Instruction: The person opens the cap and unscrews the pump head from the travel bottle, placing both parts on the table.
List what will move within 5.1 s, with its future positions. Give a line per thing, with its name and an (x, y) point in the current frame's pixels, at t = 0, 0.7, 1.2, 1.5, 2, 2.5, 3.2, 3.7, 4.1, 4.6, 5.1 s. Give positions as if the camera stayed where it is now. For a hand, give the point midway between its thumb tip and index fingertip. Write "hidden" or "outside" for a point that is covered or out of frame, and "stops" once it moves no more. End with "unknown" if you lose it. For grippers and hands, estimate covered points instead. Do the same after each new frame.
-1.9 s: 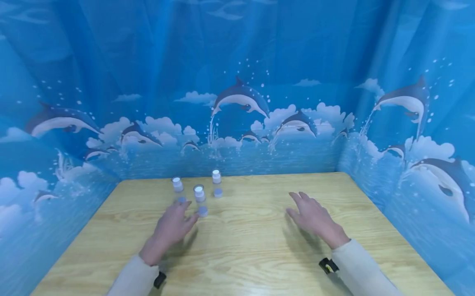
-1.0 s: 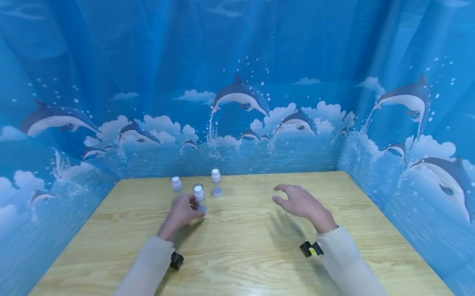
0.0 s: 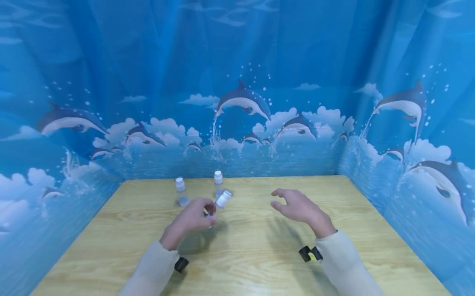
clear travel bottle: (215, 211) (223, 218) (225, 220) (227, 222) (228, 224) (229, 225) (232, 227) (233, 229) stops
clear plastic cap: (225, 197) (240, 209) (242, 211) (244, 213) (246, 216) (247, 217) (250, 220) stops
white pump head: (223, 198) (238, 211) (240, 213) (242, 215) (244, 217) (245, 218) (248, 221) stops
left hand: (215, 219) (223, 224) (224, 225) (227, 226) (228, 229) (230, 230) (232, 232) (233, 233) stops
right hand: (270, 200) (260, 209) (253, 207) (251, 207) (248, 210) (245, 218) (244, 223) stops

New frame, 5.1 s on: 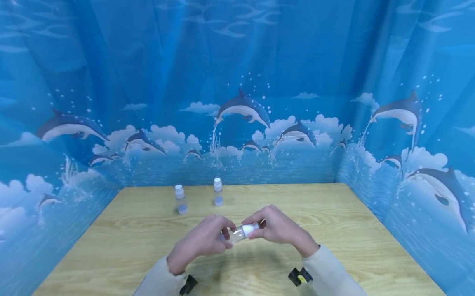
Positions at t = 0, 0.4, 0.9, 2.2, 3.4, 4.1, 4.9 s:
clear travel bottle: (235, 236) (226, 232) stops
clear plastic cap: (253, 229) (261, 217) (264, 218) (271, 212) hidden hidden hidden
white pump head: (251, 229) (240, 226) stops
left hand: (234, 242) (225, 237) stops
right hand: (244, 232) (255, 221) (259, 220) (266, 214) (288, 201) (303, 203) (301, 207)

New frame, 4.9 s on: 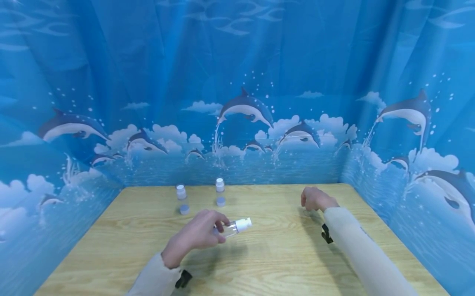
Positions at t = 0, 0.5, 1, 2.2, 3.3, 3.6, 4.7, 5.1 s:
clear travel bottle: (228, 230) (227, 230) (228, 230) (229, 231) (232, 234) (234, 236) (238, 237) (238, 237)
white pump head: (243, 224) (243, 224) (243, 224) (245, 226) (247, 230) (249, 232) (253, 235) (253, 233)
left hand: (227, 236) (227, 235) (227, 235) (228, 237) (231, 240) (233, 242) (236, 244) (236, 244)
right hand: (305, 208) (303, 207) (303, 207) (271, 208) (252, 227) (250, 229) (248, 235) (247, 237)

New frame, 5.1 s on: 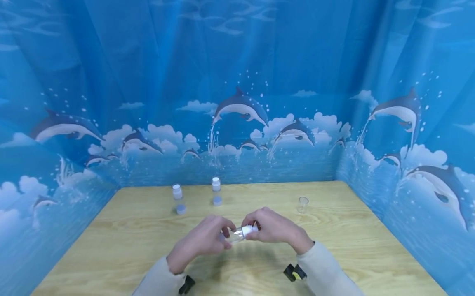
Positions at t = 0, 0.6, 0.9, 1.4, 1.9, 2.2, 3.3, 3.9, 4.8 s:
right hand: (243, 235) (241, 230) (240, 229) (239, 229) (240, 226) stops

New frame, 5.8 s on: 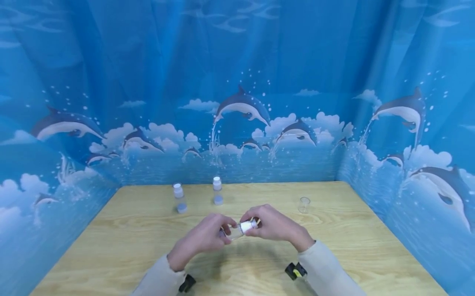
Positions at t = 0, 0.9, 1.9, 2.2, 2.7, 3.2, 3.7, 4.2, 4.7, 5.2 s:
right hand: (242, 230) (241, 226) (241, 229) (240, 222) (240, 226) (240, 227) (242, 221) (241, 226) (241, 227) (242, 221)

